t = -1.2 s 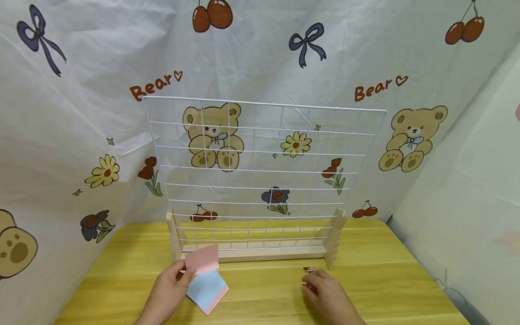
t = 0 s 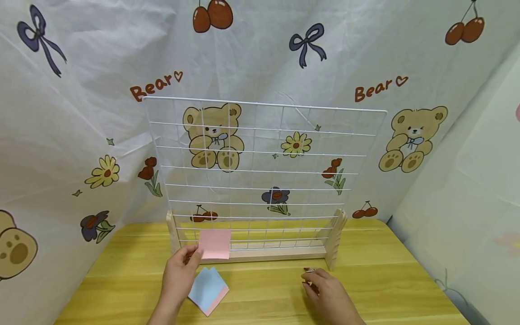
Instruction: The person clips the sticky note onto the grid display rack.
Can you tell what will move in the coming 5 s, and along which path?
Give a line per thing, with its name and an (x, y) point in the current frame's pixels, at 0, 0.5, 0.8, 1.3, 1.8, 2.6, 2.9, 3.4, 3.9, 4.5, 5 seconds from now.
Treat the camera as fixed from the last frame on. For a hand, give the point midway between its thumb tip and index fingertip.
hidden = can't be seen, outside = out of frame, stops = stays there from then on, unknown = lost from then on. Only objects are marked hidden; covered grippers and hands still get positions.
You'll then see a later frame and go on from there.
pink sticky note: (214, 244) (219, 236) (222, 231) stops
wooden clip with red heart: hidden hidden hidden hidden hidden (290, 277) (289, 273) (276, 257) (266, 246) (252, 238) (237, 232)
left hand: (204, 248) (208, 242) (212, 237) stops
right hand: (305, 284) (305, 283) (305, 283) (304, 282) (305, 279) (290, 279) (290, 274) (279, 257) (270, 248) (256, 239) (242, 233)

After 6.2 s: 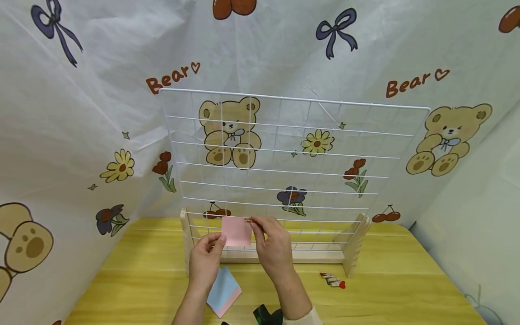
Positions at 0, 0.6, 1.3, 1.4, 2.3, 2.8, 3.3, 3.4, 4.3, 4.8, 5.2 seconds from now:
wooden clip with red heart: (249, 219) (243, 217) (240, 216) stops
right hand: (253, 222) (247, 217) (243, 214) (243, 215) (242, 215) (247, 218) (253, 232) (254, 237) (281, 260) (308, 270) (323, 271)

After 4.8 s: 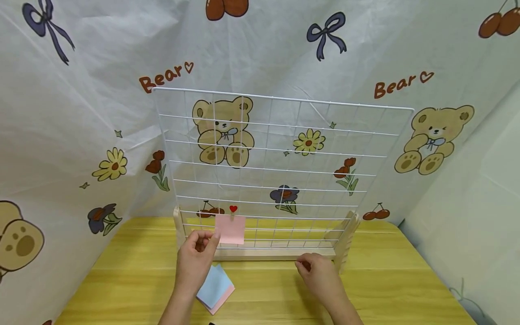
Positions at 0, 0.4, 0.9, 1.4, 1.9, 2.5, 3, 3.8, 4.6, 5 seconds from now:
left hand: (220, 237) (224, 242) (217, 256) (210, 273) (210, 279) (209, 278) (211, 275) (214, 274) (218, 274) (220, 274)
right hand: (299, 267) (314, 267) (322, 269) (329, 270) (337, 274) (336, 281) (334, 283) stops

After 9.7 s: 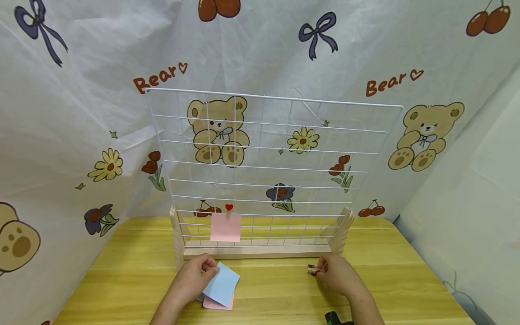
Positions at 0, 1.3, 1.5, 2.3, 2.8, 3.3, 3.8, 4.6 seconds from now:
blue sticky note: (221, 284) (238, 267) (240, 266) (242, 250) (245, 251) (245, 250) (246, 249) (251, 246)
left hand: (219, 270) (229, 262) (231, 262) (229, 257) (232, 257) (232, 255) (234, 257) (240, 258)

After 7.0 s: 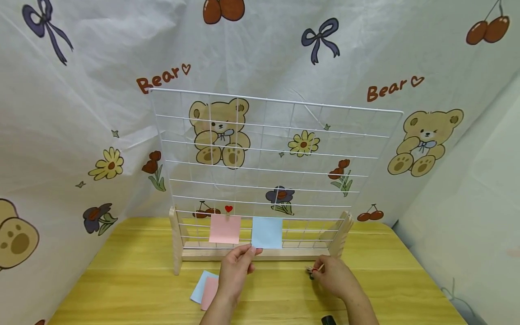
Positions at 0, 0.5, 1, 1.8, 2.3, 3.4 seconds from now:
blue sticky note: (267, 232) (273, 233) (278, 232) stops
wooden clip with red heart: (318, 269) (317, 270) (317, 270) (317, 268) (316, 267) (317, 238)
left hand: (258, 248) (264, 248) (269, 248) (274, 249) stops
right hand: (318, 274) (317, 274) (318, 274) (318, 274) (317, 273) (319, 240)

